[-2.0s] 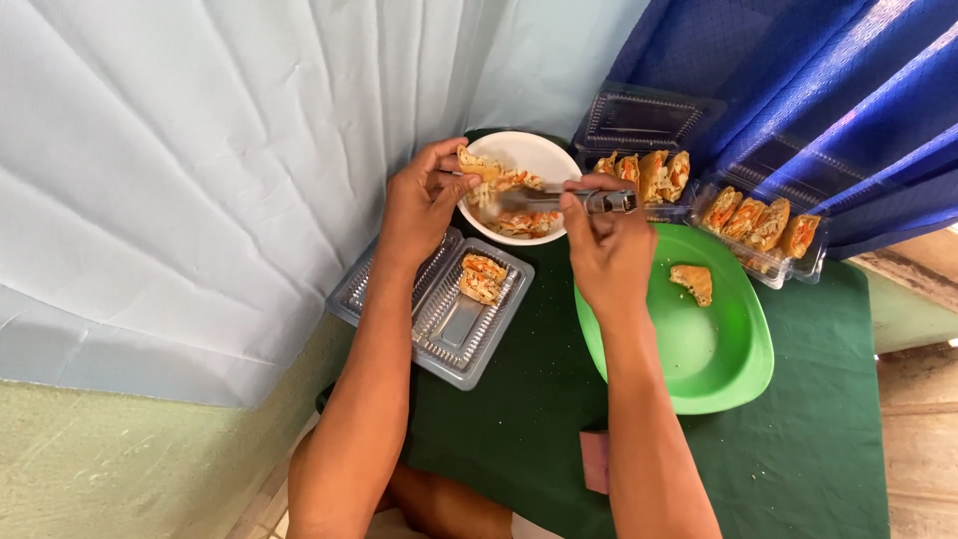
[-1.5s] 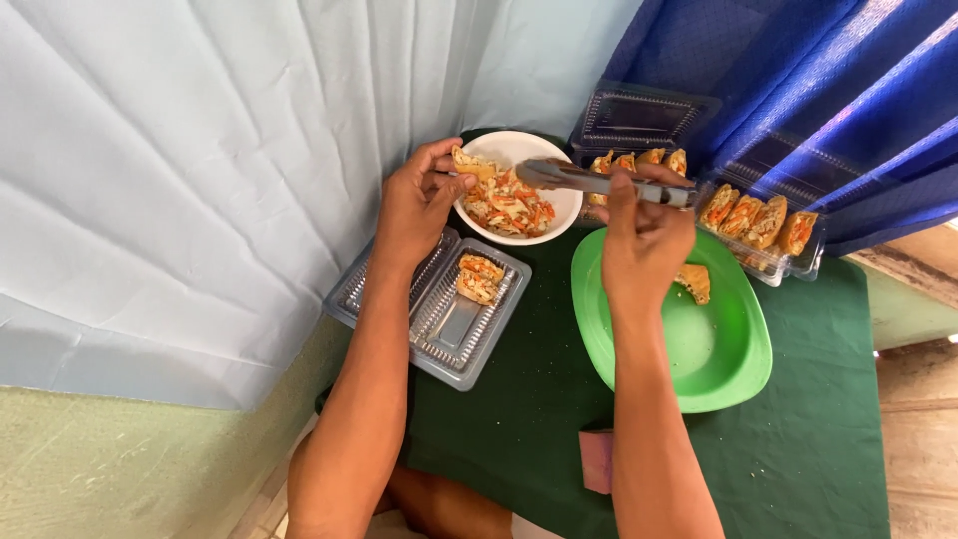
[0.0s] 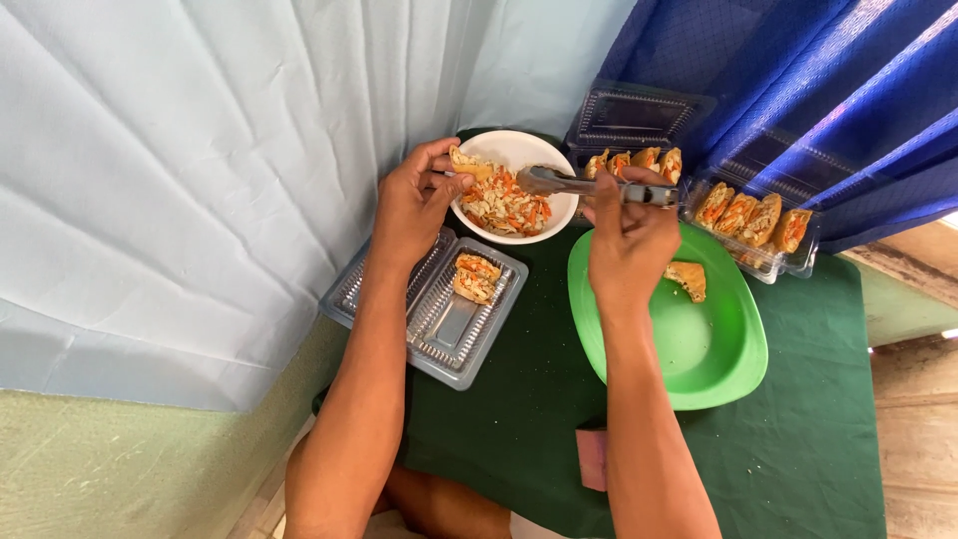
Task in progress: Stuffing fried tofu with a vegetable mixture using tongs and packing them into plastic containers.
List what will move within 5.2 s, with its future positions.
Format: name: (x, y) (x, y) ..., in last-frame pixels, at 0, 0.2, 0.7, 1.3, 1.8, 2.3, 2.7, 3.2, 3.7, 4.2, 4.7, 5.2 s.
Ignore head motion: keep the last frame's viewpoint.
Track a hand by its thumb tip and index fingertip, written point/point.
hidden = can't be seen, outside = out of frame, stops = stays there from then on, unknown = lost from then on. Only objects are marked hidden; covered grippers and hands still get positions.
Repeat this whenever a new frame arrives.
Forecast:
metal tongs: (596, 187) (617, 184) (594, 180) (591, 183) (601, 191) (612, 181) (586, 189) (576, 190) (610, 180) (606, 177) (574, 175) (606, 174)
fried tofu piece: (472, 165) (473, 169) (479, 178) (477, 177) (485, 183) (479, 176) (475, 176) stops
left hand: (470, 176)/(456, 145) (473, 182)/(460, 147) (480, 193)/(469, 155) (479, 195)/(466, 156) (482, 202)/(478, 158) (473, 194)/(463, 149) (476, 191)/(463, 156) (474, 190)/(462, 158) (473, 191)/(465, 158) (471, 191)/(461, 152) (475, 182)/(455, 155) (474, 186)/(456, 160)
right hand: (606, 179)/(619, 173) (653, 173)/(655, 175) (646, 172)/(645, 169) (633, 174)/(642, 167) (635, 178)/(646, 167) (669, 176)/(673, 163) (593, 185)/(611, 172) (580, 188)/(596, 173) (661, 179)/(667, 165) (653, 174)/(664, 162) (583, 172)/(607, 164) (644, 167)/(652, 168)

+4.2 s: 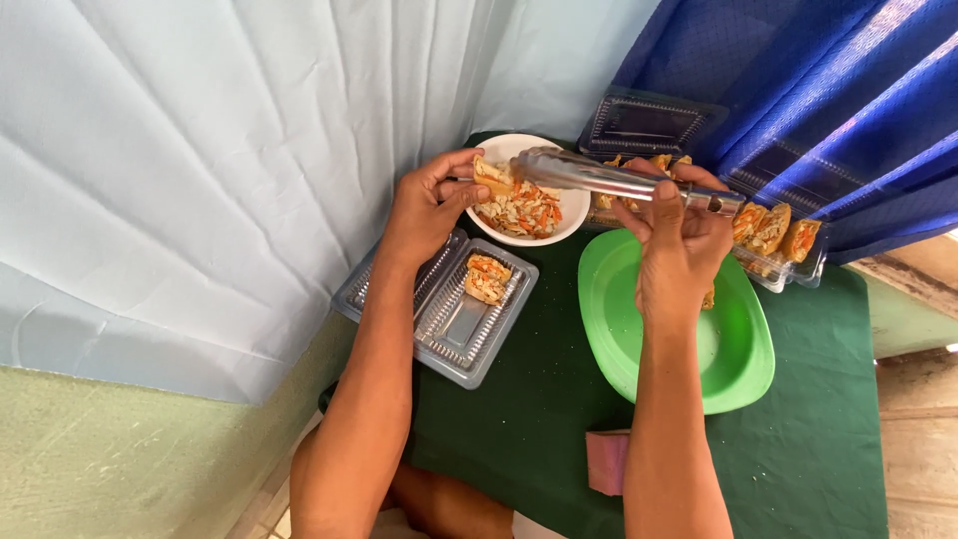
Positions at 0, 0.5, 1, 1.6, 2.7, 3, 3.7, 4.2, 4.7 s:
metal tongs: (624, 183) (592, 180) (624, 180) (601, 179) (607, 187) (619, 195) (621, 193) (618, 183) (593, 203)
right hand: (672, 182)/(683, 170) (601, 178)/(625, 170) (663, 175)/(670, 175) (647, 170)/(652, 176) (645, 177)/(660, 175) (639, 185)/(654, 181) (648, 184)/(662, 177) (664, 178)/(674, 176) (606, 195)/(623, 189)

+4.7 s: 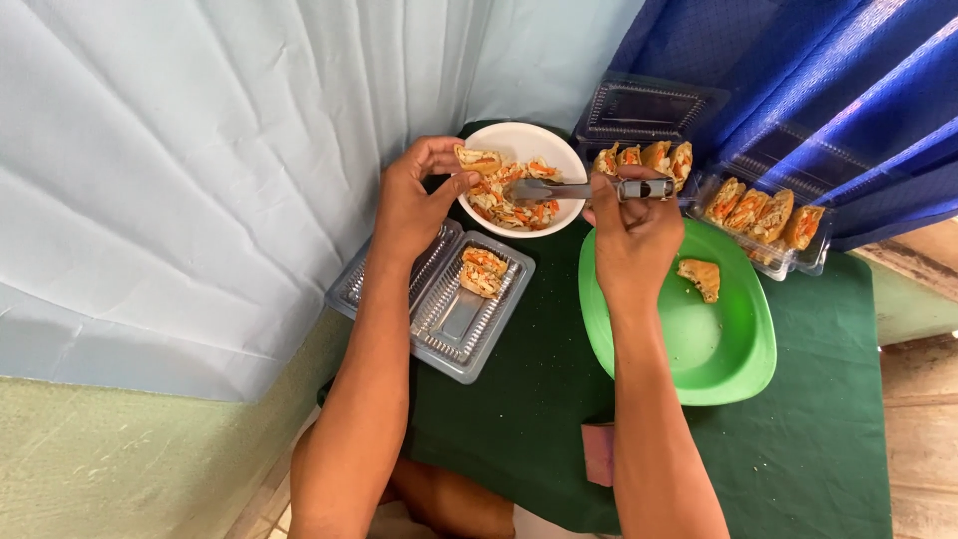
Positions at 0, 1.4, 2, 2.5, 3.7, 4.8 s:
metal tongs: (588, 190) (607, 182) (581, 189) (628, 175) (596, 181) (593, 197)
fried tofu piece: (477, 160) (490, 177) (482, 163) (481, 166) (481, 168) (488, 205)
left hand: (482, 174)/(464, 145) (490, 191)/(489, 158) (484, 177)/(465, 145) (485, 183)/(464, 157) (484, 184)/(474, 150) (494, 223)/(471, 194)
right hand: (601, 182)/(619, 175) (648, 169)/(662, 164) (592, 185)/(612, 169) (671, 169)/(680, 166) (637, 172)/(653, 169) (600, 192)/(618, 180)

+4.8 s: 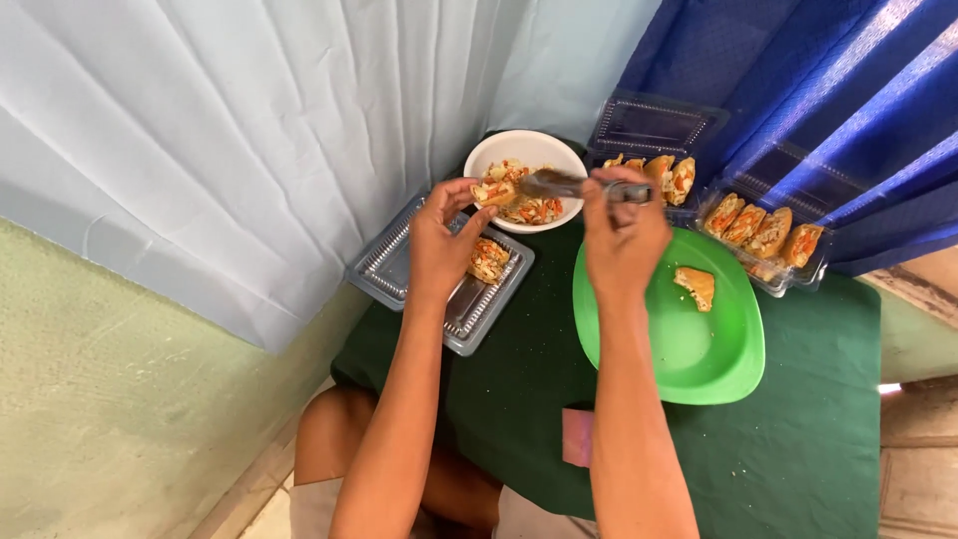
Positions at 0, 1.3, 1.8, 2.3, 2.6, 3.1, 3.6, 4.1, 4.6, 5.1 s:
metal tongs: (584, 187) (575, 192) (575, 193) (591, 186) (592, 192) (561, 191) (584, 178) (569, 188) (567, 189) (552, 194)
fried tofu piece: (494, 193) (484, 153) (477, 167) (475, 176) stops
left hand: (498, 210)/(480, 183) (481, 168)/(466, 155) (475, 182)/(462, 152) (477, 190)/(461, 163) stops
right hand: (591, 183)/(605, 173) (593, 180)/(611, 175) (579, 183)/(601, 174) (601, 174)/(617, 172) (597, 167)/(619, 166) (571, 178)/(586, 175) (596, 172)/(615, 167) (579, 182)/(594, 175) (588, 174)/(602, 170) (563, 184)/(583, 180)

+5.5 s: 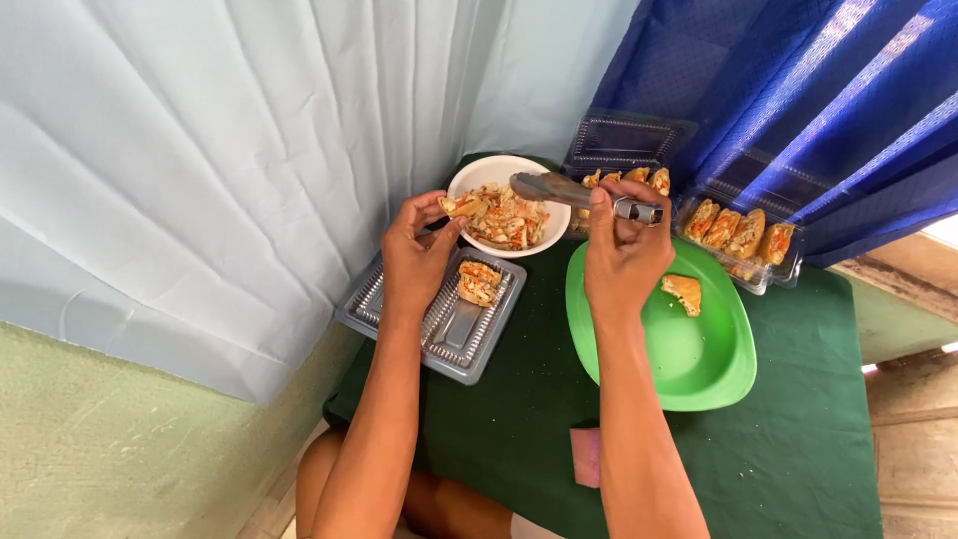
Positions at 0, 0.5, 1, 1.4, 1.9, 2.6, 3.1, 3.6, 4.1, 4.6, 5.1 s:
metal tongs: (585, 198) (572, 199) (556, 217) (592, 201) (579, 210) (587, 205) (568, 206) (571, 207) (582, 205) (581, 197) (558, 204)
right hand: (605, 191)/(621, 183) (585, 191)/(601, 186) (572, 199)/(583, 197) (606, 190)/(619, 189) (596, 193)/(611, 192) (606, 187)/(622, 183) (583, 188)/(597, 193) (587, 188)/(599, 193) (604, 189)/(611, 188) (637, 189)/(629, 188) (606, 187)/(611, 188)

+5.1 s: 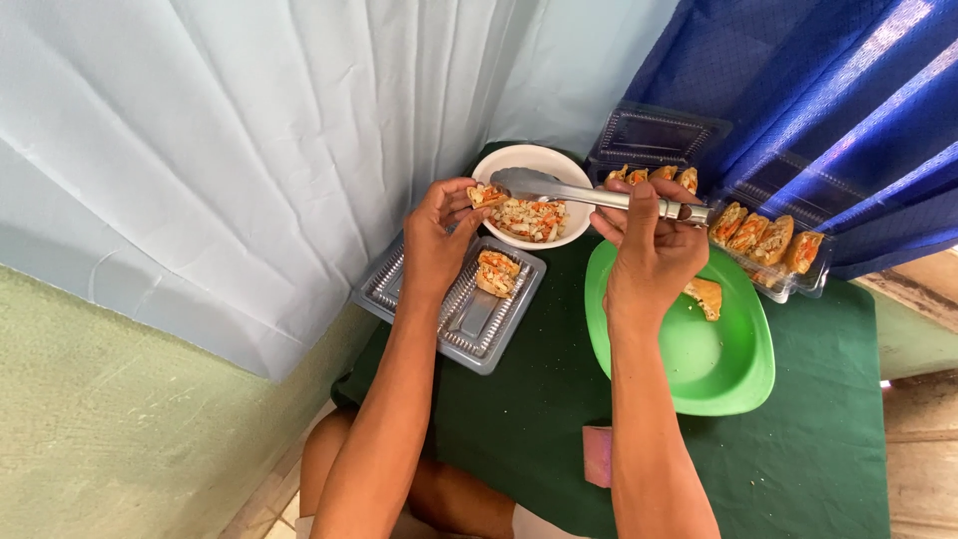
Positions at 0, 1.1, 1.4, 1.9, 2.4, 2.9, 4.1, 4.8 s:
metal tongs: (597, 196) (611, 201) (614, 202) (606, 198) (647, 186) (632, 187) stops
fried tofu piece: (486, 196) (498, 197) (507, 161) (517, 154) (526, 178) (527, 184) stops
left hand: (491, 209)/(476, 185) (494, 215)/(485, 178) (507, 175)/(496, 141) (516, 165)/(504, 133) (516, 189)/(511, 135) (522, 196)/(525, 151) (524, 199)/(530, 160) (527, 201)/(528, 163)
right hand: (651, 182)/(654, 183) (654, 182)/(663, 170) (633, 186)/(649, 181) (611, 185)/(630, 179) (704, 179)/(710, 173) (681, 182)/(690, 173) (692, 188)/(673, 204) (694, 192)/(678, 202)

